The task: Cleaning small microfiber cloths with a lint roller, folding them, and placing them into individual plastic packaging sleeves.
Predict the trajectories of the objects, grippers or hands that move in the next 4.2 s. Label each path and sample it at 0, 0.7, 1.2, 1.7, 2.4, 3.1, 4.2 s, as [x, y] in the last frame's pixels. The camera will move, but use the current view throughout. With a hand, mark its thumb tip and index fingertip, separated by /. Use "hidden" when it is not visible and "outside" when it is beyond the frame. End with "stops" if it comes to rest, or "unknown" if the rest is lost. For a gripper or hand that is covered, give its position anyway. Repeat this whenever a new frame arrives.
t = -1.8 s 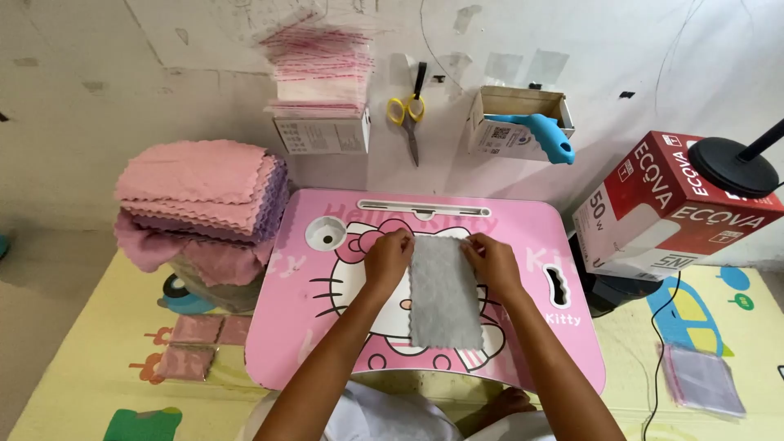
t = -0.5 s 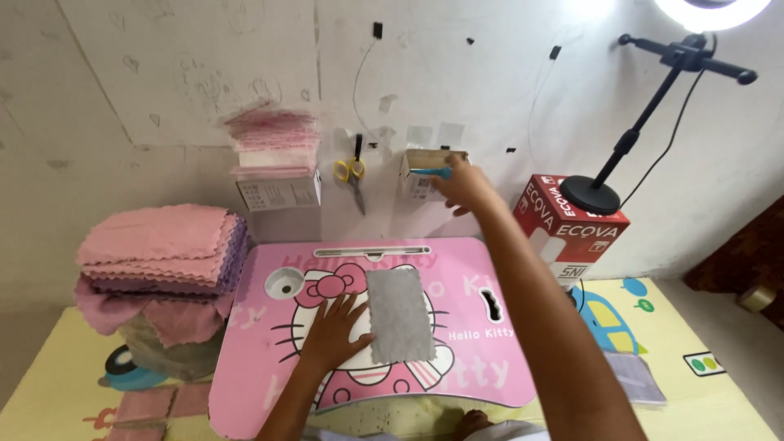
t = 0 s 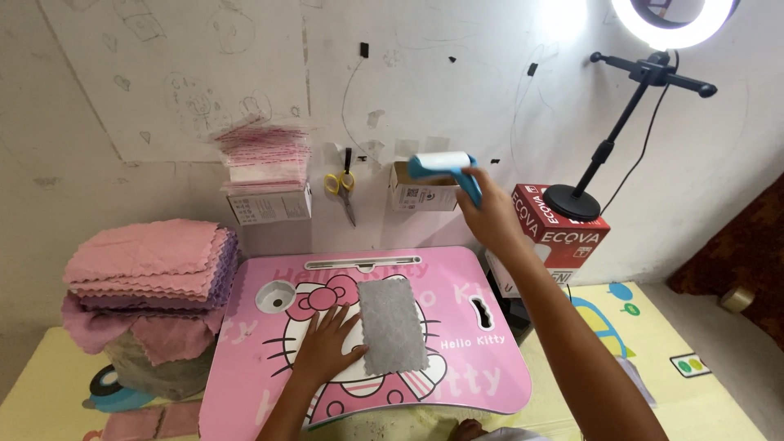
blue lint roller: [451, 170] [425, 371] [389, 290] [421, 362] [399, 320] [379, 288] [376, 300]
left hand: [367, 348]/[356, 315] [366, 358]/[354, 320] [364, 358]/[354, 324] [364, 357]/[356, 322] [364, 357]/[355, 321] [364, 356]/[354, 321] [350, 338]/[343, 314]
right hand: [457, 193]/[463, 171] [438, 408]/[435, 379] [395, 307]/[393, 291] [434, 393]/[429, 368] [410, 345]/[405, 324] [384, 308]/[381, 289] [381, 323]/[378, 305]

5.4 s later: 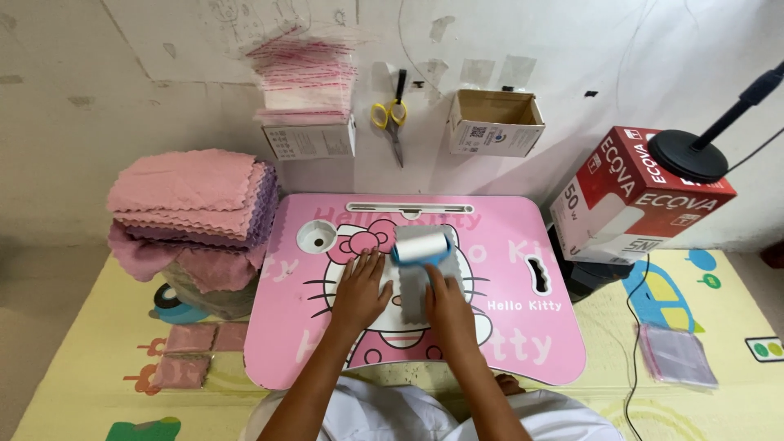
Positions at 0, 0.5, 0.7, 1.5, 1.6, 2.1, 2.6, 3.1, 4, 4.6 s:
blue lint roller: [425, 256] [444, 316] [450, 279] [515, 95] [507, 99] [513, 120] stops
left hand: [390, 280]/[383, 256] [399, 289]/[379, 251] [401, 288]/[380, 252] [403, 283]/[383, 247] [403, 282]/[383, 246] [403, 285]/[382, 249] [401, 289]/[388, 256] [409, 325]/[408, 314] [420, 340]/[413, 313] [405, 263]/[405, 260]
right hand: [431, 286]/[427, 266] [453, 361]/[454, 330] [462, 323]/[466, 294] [525, 116]/[526, 94] [520, 113]/[521, 93] [545, 96]/[525, 110] [474, 317]/[470, 302] [467, 322]/[464, 316] [471, 320]/[467, 313] [465, 267]/[462, 257]

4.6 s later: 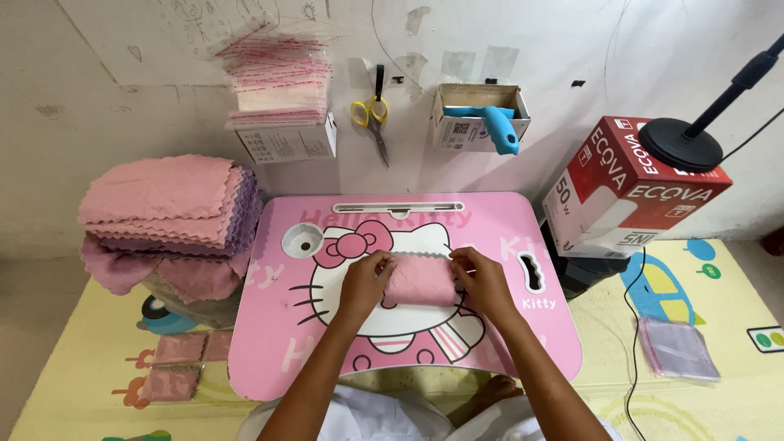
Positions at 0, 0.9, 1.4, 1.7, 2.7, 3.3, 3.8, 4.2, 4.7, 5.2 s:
blue lint roller: [491, 121] [491, 121] [491, 121] [491, 121] [491, 121] [491, 121] [475, 107] [490, 95] [437, 248] [456, 301]
left hand: [393, 266]/[394, 263] [388, 253]/[387, 254] [388, 257]/[381, 236] [382, 255]/[385, 253] [401, 300]/[408, 299] [406, 306]/[411, 292] [401, 305]/[410, 285] [398, 304]/[407, 290] [402, 309]/[412, 299] [400, 309]/[411, 298]
right hand: [454, 269]/[451, 258] [449, 258]/[447, 251] [447, 256]/[446, 251] [447, 258]/[443, 253] [393, 242]/[387, 243] [399, 170]/[402, 170] [479, 119]/[496, 99] [497, 119]/[499, 89] [448, 277]/[441, 253] [469, 336]/[462, 309]

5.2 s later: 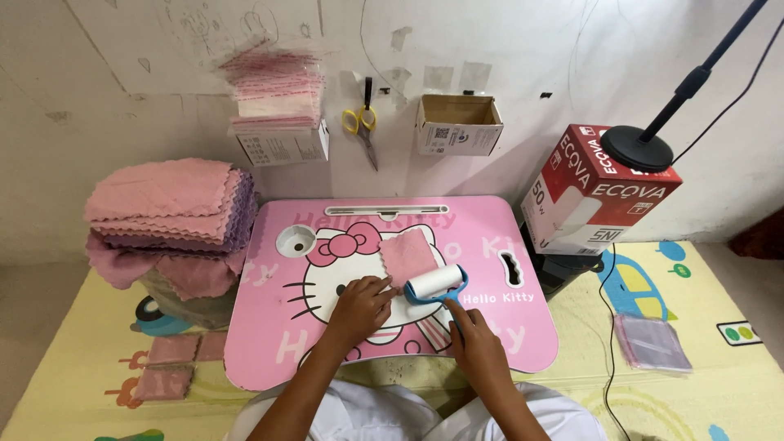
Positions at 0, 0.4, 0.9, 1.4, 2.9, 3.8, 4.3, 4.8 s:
blue lint roller: [440, 292] [411, 237] [435, 284] [408, 239] [426, 278] [444, 165] [470, 84] [459, 115]
right hand: [452, 324]/[445, 299] [419, 259]/[414, 241] [446, 318]/[441, 292] [416, 265]/[410, 244] [434, 310]/[429, 287] [448, 205]/[447, 176] [477, 105]/[480, 79] [456, 98]/[466, 105]

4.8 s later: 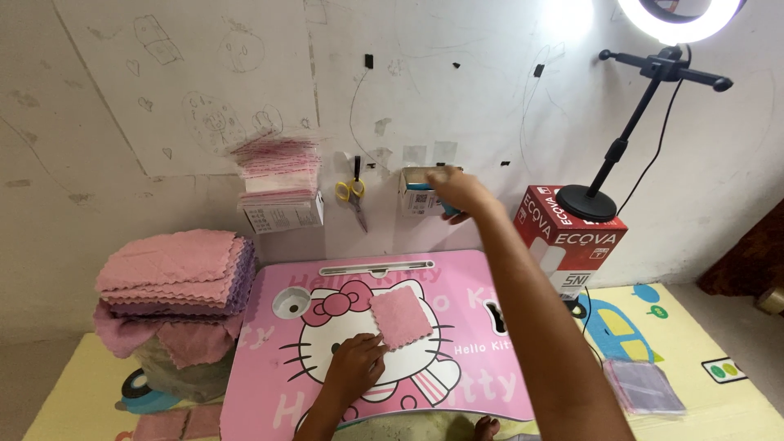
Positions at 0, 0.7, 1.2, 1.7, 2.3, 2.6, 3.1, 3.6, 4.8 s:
grey and pink microfiber cloth: [402, 317] [402, 317] [399, 321] [403, 331] stops
blue lint roller: [435, 189] [443, 200] [443, 200] [443, 200] [443, 200] [443, 200] [443, 200] [443, 200] [451, 207]
left hand: [379, 358]/[385, 346] [378, 363]/[388, 355] [379, 359]/[387, 348] [388, 356]/[390, 346] [383, 336]/[383, 331] [378, 323]/[378, 322] [375, 326]/[374, 320] [364, 332]/[372, 325] [357, 344]/[352, 324]
right hand: [431, 176]/[440, 180] [441, 349]/[431, 342] [429, 338]/[428, 340] [434, 349]/[433, 351] [424, 336]/[424, 330] [421, 320]/[424, 321] [418, 320]/[422, 320] [454, 266]/[454, 265] [473, 230]/[471, 205]

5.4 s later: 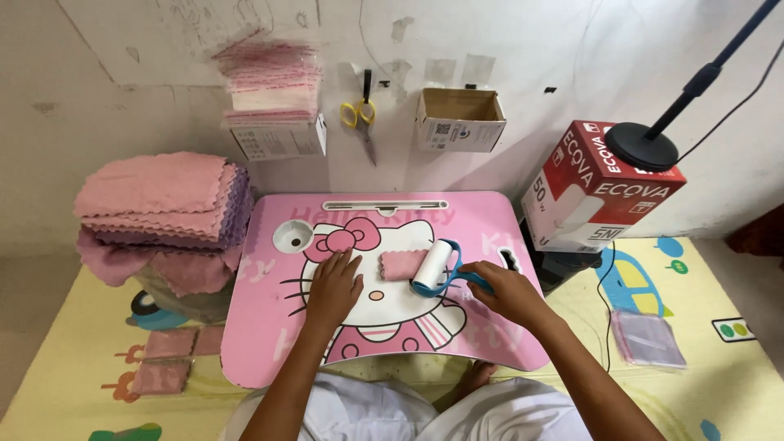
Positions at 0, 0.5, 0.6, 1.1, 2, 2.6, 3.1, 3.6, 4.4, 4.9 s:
blue lint roller: [443, 271] [407, 255] [400, 253] [424, 267] [432, 276] [406, 244] [476, 90] [459, 123] [472, 124] [472, 124]
left hand: [360, 275]/[360, 257] [359, 274]/[359, 257] [360, 274]/[360, 256] [359, 274]/[359, 258] [359, 275]/[359, 258] [359, 275]/[359, 258] [361, 275]/[356, 255] [359, 273]/[359, 257] [346, 260]/[344, 245] [251, 137]/[224, 102]
right hand: [472, 287]/[461, 272] [433, 267]/[422, 256] [423, 264]/[413, 254] [448, 280]/[437, 269] [453, 294]/[442, 281] [425, 265]/[418, 247] [489, 115]/[496, 90] [461, 102]/[465, 107] [421, 286]/[426, 259] [423, 283]/[425, 263]

